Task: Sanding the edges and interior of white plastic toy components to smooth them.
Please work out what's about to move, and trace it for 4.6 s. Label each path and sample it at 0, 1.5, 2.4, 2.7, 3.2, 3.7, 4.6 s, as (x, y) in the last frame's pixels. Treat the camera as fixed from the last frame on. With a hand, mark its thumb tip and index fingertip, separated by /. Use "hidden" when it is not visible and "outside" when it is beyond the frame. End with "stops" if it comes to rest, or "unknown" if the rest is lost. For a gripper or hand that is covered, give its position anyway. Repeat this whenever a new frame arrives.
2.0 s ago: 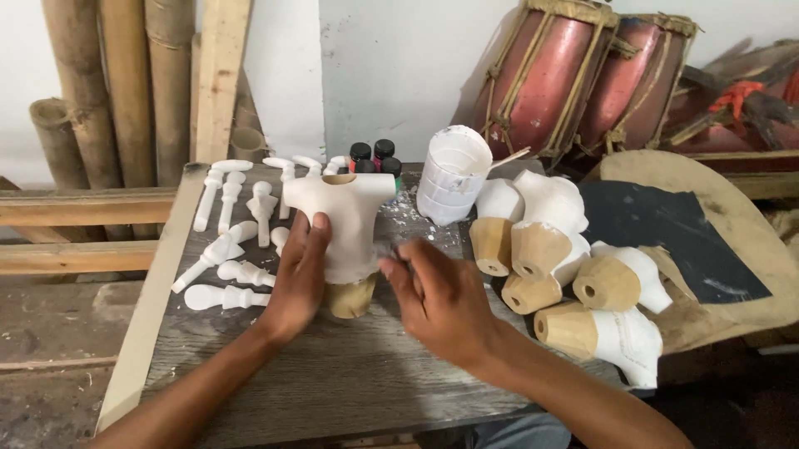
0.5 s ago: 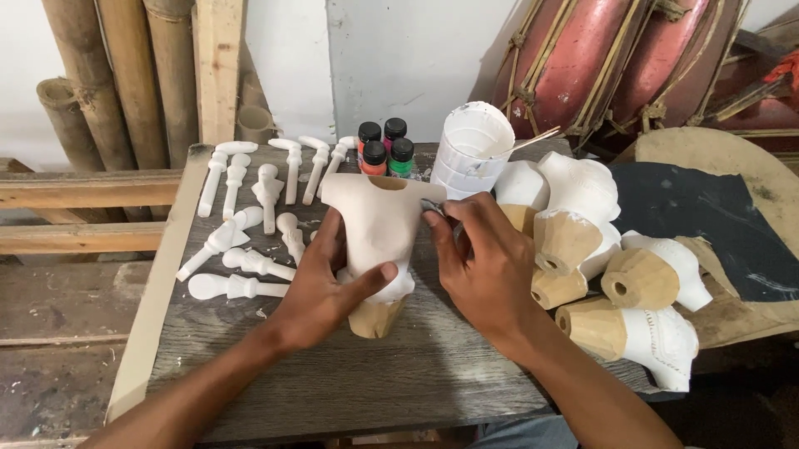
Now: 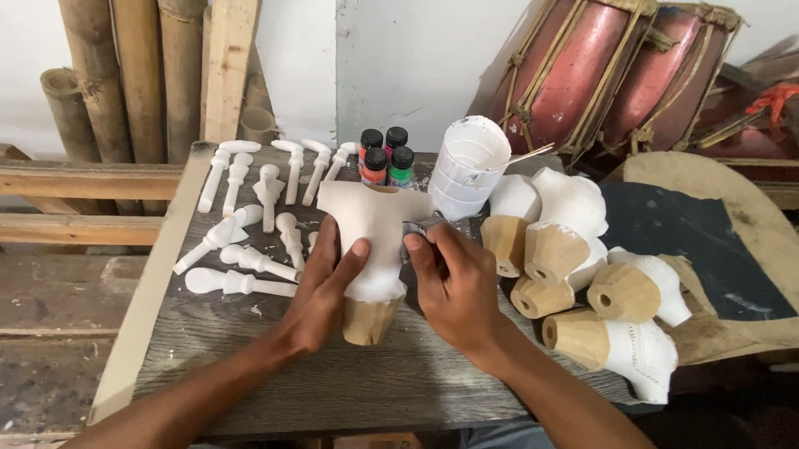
white wooden puppet torso: (373, 243) (369, 230) (366, 236) (367, 238) (368, 235) (367, 226) (371, 226)
left hand: (376, 230)/(356, 198) (377, 248)/(350, 231) (386, 264)/(354, 235) (387, 260)/(360, 227) (364, 261)/(341, 253) (379, 254)/(335, 175) (375, 247)/(352, 198)
right hand: (415, 237)/(419, 255) (407, 240)/(415, 269) (402, 250)/(422, 274) (402, 251)/(416, 275) (406, 248)/(423, 269) (411, 241)/(418, 261) (416, 234)/(426, 257)

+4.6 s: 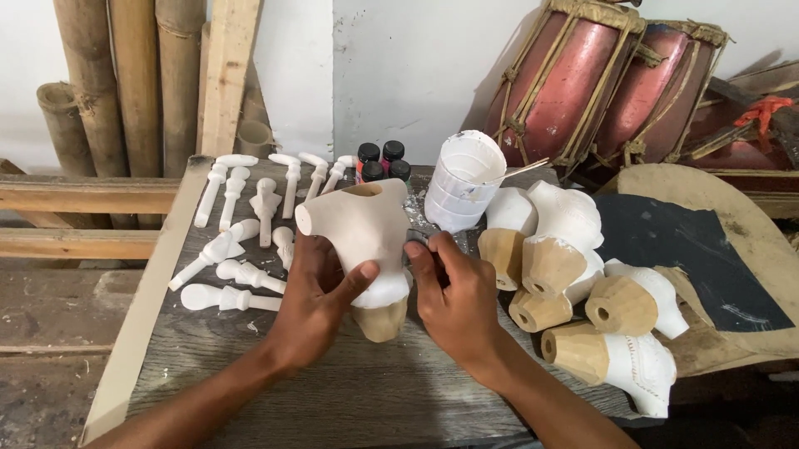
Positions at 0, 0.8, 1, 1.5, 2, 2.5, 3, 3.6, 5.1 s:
white wooden puppet torso: (368, 242) (370, 245) (370, 245) (376, 251) (370, 250) (367, 252) (365, 258) (361, 249) (365, 257)
small folded gray sandpaper piece: (417, 238) (415, 238) (418, 236) (422, 238) (404, 256) (410, 248) (407, 262) (424, 243) (413, 257)
left hand: (373, 264)/(349, 213) (375, 266)/(355, 220) (376, 266)/(356, 215) (390, 272)/(359, 227) (370, 266)/(352, 240) (369, 263)/(346, 220) (380, 277)/(358, 235) (386, 296)/(323, 186) (381, 286)/(355, 232)
right hand: (414, 250)/(424, 272) (408, 254)/(415, 274) (411, 252)/(420, 274) (424, 247)/(425, 271) (398, 262)/(407, 291) (405, 257)/(415, 284) (406, 273)/(421, 297) (422, 255)/(428, 255) (419, 258)/(415, 249)

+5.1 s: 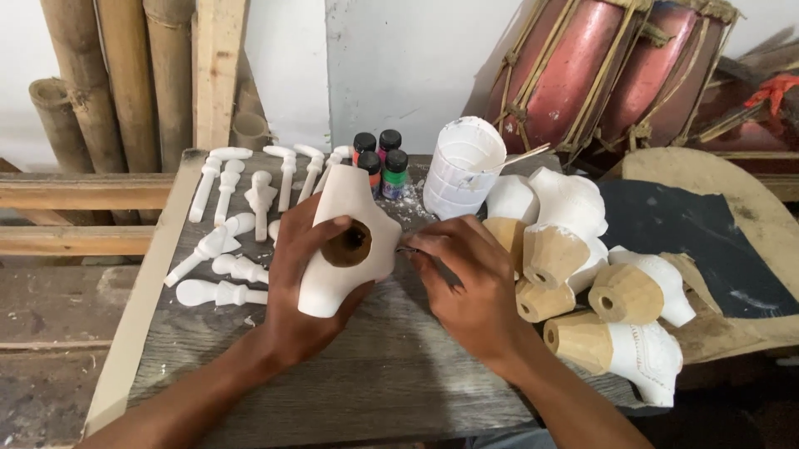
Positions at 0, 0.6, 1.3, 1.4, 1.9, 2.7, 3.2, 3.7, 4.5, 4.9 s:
white wooden puppet torso: (356, 247) (358, 254) (358, 247) (358, 246) (355, 252) (353, 253) (363, 253) (357, 254) (358, 264) (358, 253)
left hand: (374, 277)/(344, 222) (375, 279)/(358, 233) (373, 277)/(356, 225) (372, 281)/(358, 225) (376, 277)/(353, 228) (371, 276)/(346, 229) (375, 286)/(363, 233) (375, 279)/(353, 233) (376, 284)/(348, 243) (379, 285)/(353, 231)

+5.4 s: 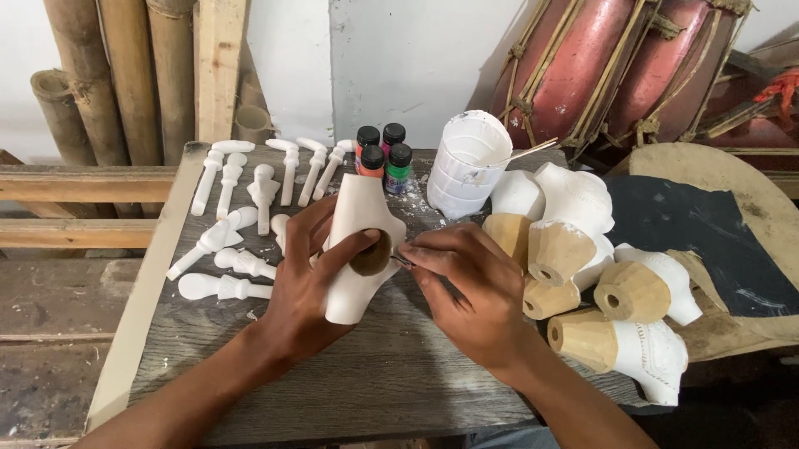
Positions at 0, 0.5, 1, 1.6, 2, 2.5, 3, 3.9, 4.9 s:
white wooden puppet torso: (366, 253) (363, 260) (356, 233) (360, 220) (356, 216) (358, 218) (360, 224) stops
small folded gray sandpaper piece: (402, 261) (412, 247) (406, 241) (409, 246) (405, 249) (402, 244) stops
left hand: (379, 281)/(369, 234) (382, 284)/(363, 237) (375, 275)/(313, 204) (377, 263)/(340, 183) (401, 247)/(351, 217) (406, 254)/(353, 209) (398, 256)/(347, 218) (403, 251)/(342, 211) (399, 250)/(343, 211)

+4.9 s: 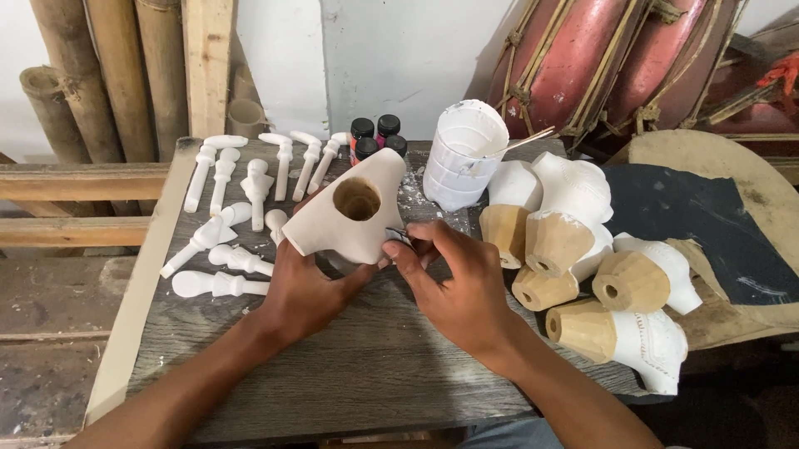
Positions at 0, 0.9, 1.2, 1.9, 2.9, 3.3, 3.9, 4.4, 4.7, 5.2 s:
left hand: (393, 244)/(336, 205) (395, 247)/(339, 209) (397, 247)/(338, 206) (385, 247)/(341, 205) (378, 253)/(341, 206) stops
right hand: (391, 247)/(409, 235) (391, 246)/(407, 237) (394, 245)/(409, 237) (407, 243)/(414, 238) (402, 244)/(409, 241) (403, 244)/(409, 242) (404, 245)/(411, 243) (404, 242)/(401, 255) (404, 252)/(401, 269) (398, 255)/(395, 272)

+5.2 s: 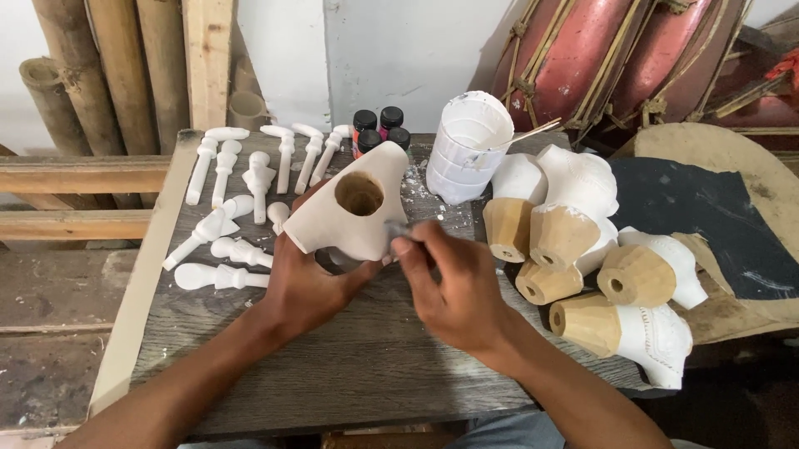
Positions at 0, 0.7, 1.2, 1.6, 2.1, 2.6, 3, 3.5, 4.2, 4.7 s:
small folded gray sandpaper piece: (397, 232) (379, 249) (392, 239) (388, 238) (394, 227) (394, 228) (375, 247) (385, 238) (389, 236) (387, 242)
left hand: (385, 247)/(346, 202) (382, 244)/(341, 204) (387, 249)/(346, 207) (385, 245)/(346, 204) (385, 251)/(348, 213) (388, 249)/(341, 218) (388, 252)/(342, 216) (392, 249)/(333, 210) (396, 251)/(344, 212) (401, 248)/(345, 201)
right hand: (402, 247)/(398, 265) (383, 256)/(389, 273) (400, 249)/(391, 270) (398, 247)/(401, 266) (400, 235)/(405, 251) (397, 237)/(402, 258) (382, 252)/(388, 277) (389, 244)/(400, 269) (395, 241)/(401, 264) (393, 249)/(388, 273)

